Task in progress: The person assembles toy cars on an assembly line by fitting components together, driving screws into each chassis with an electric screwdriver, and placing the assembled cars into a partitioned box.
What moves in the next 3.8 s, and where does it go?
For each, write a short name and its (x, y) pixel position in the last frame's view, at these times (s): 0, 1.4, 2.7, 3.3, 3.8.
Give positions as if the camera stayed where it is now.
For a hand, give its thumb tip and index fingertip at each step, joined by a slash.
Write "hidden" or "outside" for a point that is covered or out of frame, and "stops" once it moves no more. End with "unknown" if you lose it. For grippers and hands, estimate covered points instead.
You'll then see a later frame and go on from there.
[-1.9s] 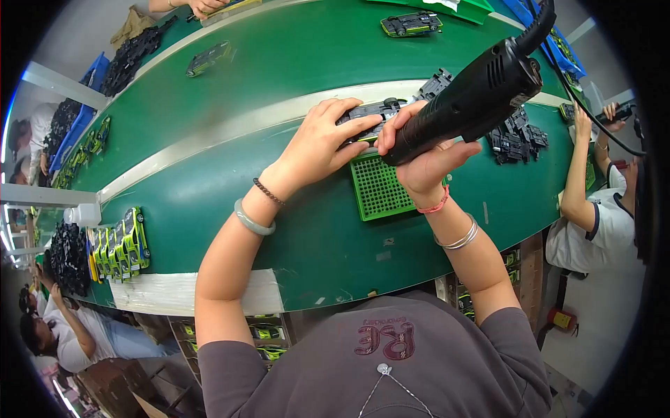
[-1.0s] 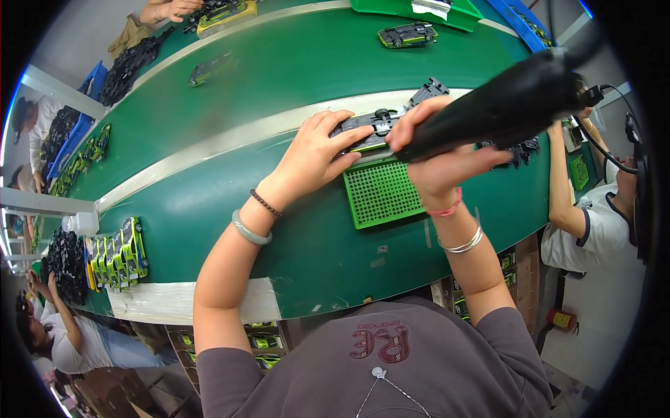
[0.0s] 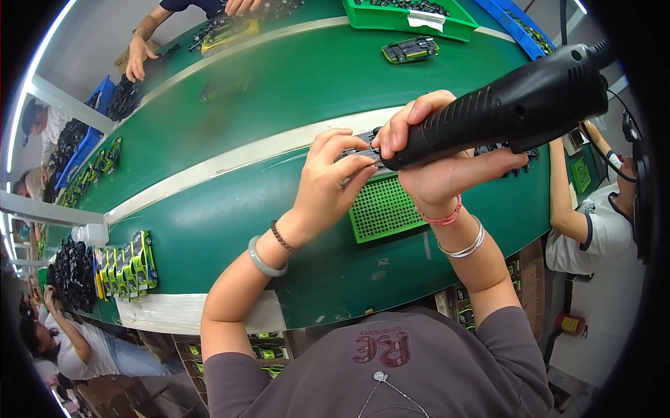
black electric screwdriver: (497, 110) (460, 73) (436, 121) (417, 115) (404, 67)
lime green and black toy car: (361, 155) (365, 151) (355, 150) (352, 154) (344, 156)
left hand: (372, 172)/(369, 164) (353, 176)/(360, 146) (350, 177)/(361, 145) (351, 182)/(358, 140) (328, 179)/(324, 140)
right hand: (530, 172)/(417, 116) (485, 111)/(414, 97) (461, 169)/(379, 145) (432, 166)/(367, 148) (443, 119)/(338, 103)

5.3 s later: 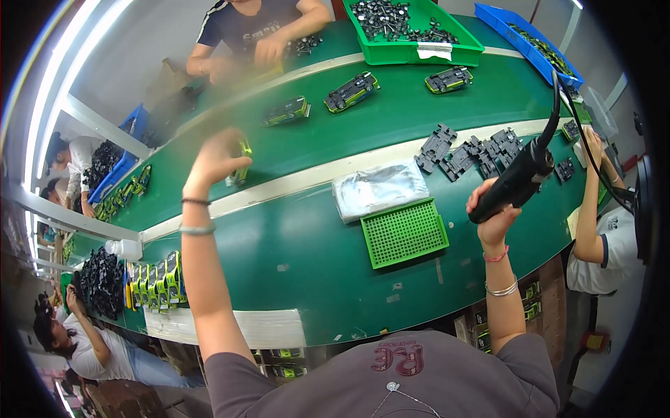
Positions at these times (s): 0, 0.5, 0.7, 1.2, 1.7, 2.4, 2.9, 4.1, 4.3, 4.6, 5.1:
black electric screwdriver: (513, 184) (509, 180) (513, 183) (515, 171) (504, 155) (511, 169) (515, 180) (522, 183) (502, 177) (447, 164) (436, 163)
lime green and black toy car: (239, 160) (375, 125) (423, 115) (170, 259) outside hidden hidden hidden hidden hidden hidden
lime green and black toy car: (351, 92) (351, 92) (351, 92) (351, 92) (351, 92) (351, 92) (351, 92) (382, 184) (379, 184) (378, 186) (374, 185)
left hand: (248, 160)/(241, 136) (379, 114)/(378, 98) (421, 125)/(423, 108) (170, 271)/(148, 262) outside (219, 404)/(217, 405) (339, 130)/(335, 117) (374, 203)/(384, 173) stops
right hand: (524, 214)/(482, 190) (517, 213)/(478, 189) (521, 216)/(482, 190) (531, 191)/(488, 170) (522, 170)/(485, 156) (527, 188)/(485, 174) (524, 211)/(483, 193) (536, 219)/(484, 190) (528, 219)/(447, 185) (467, 207)/(395, 188) (452, 205)/(392, 187)

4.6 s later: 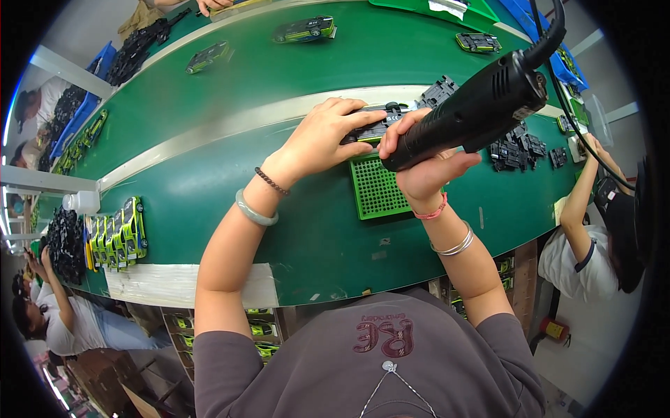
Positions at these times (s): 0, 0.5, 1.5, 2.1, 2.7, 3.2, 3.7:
black electric screwdriver: (468, 113) (454, 110) (506, 70) (462, 45) (467, 53) (456, 106) (442, 98)
right hand: (488, 165)/(398, 129) (472, 159)/(393, 127) (529, 115)/(446, 72) (484, 69)/(417, 75) (490, 73)/(419, 75) (476, 154)/(388, 122) (455, 149)/(380, 125)

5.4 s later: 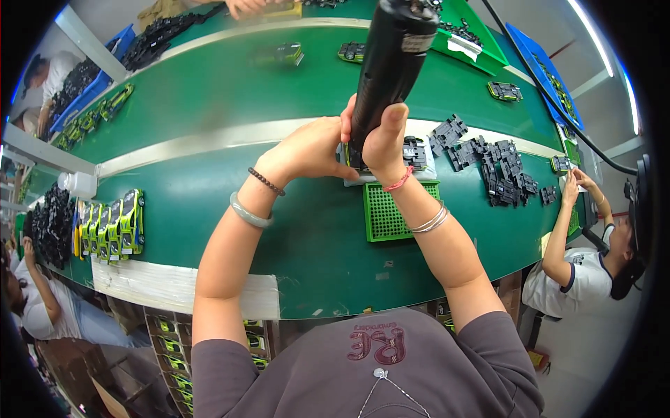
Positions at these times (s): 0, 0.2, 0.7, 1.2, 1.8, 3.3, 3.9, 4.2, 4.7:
black electric screwdriver: (389, 68) (391, 68) (509, 190) (507, 190) (506, 178) (513, 178) (498, 182) (494, 168) (509, 181)
lime green and black toy car: (383, 156) (383, 155) (234, 97) (389, 91) (238, 128) hidden hidden hidden hidden
lime green and black toy car: (277, 54) (277, 54) (277, 54) (277, 54) (277, 54) (277, 54) (315, 55) (328, 54) (454, 158)
left hand: (352, 177)/(351, 141) (350, 175)/(353, 139) (245, 100)/(246, 74) (396, 92)/(396, 76) (232, 140)/(222, 118) (122, 309)/(115, 304) (287, 61)/(294, 38) (299, 66)/(300, 45) (383, 167)/(394, 134)
right hand: (405, 105)/(351, 117) (410, 99)/(355, 113) (513, 221)/(477, 188) (512, 221)/(474, 190) (513, 202)/(477, 178) (520, 203)/(487, 173) (499, 211)/(467, 192) (505, 207)/(469, 190) (512, 211)/(475, 187)

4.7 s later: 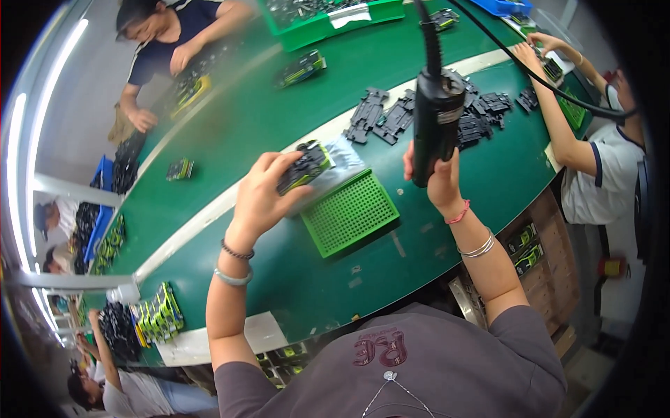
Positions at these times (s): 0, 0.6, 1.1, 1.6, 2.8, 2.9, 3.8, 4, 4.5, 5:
black electric screwdriver: (437, 125) (446, 124) (415, 134) (477, 132) (341, 142) (341, 142) (377, 66) (366, 67) (326, 77) (331, 78)
lime green and black toy car: (303, 168) (317, 169) (313, 172) stops
left hand: (307, 188)/(299, 155) (322, 187)/(316, 159) (316, 165)/(305, 157) (320, 179)/(316, 153) (312, 193)/(317, 167) stops
right hand: (449, 161)/(409, 153) (455, 162)/(412, 156) (432, 175)/(404, 166) (502, 180)/(429, 146) (369, 184)/(310, 181) (369, 184)/(310, 181) (440, 94)/(329, 100) (403, 94)/(333, 100) (343, 94)/(315, 121) (353, 88)/(318, 116)

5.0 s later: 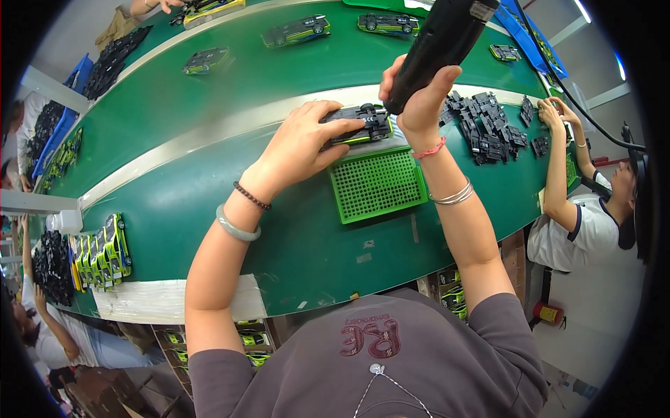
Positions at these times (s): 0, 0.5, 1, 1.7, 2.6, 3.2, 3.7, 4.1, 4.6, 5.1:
black electric screwdriver: (440, 50) (450, 118) (428, 108) (371, 34) (326, 36) (504, 145) (504, 145) (494, 132) (487, 126) (477, 121)
lime green and black toy car: (355, 125) (352, 124) (351, 124) (335, 132) (344, 130) (218, 102) (374, 58) (195, 110) (193, 396) (291, 413)
left hand: (342, 148)/(361, 124) (345, 148)/(361, 124) (343, 149)/(360, 122) (316, 156)/(316, 113) (314, 155)/(311, 113) (224, 109)/(218, 97) (367, 67)/(372, 53) (187, 130)/(185, 106) (202, 397)/(188, 401) outside
right hand: (465, 72)/(394, 75) (471, 169)/(380, 138) (445, 159)/(368, 134) (401, 86)/(309, 81) (349, 66)/(296, 88) (514, 175)/(465, 147) (514, 179)/(465, 149) (503, 163)/(463, 139) (514, 135)/(469, 115) (506, 126)/(461, 113)

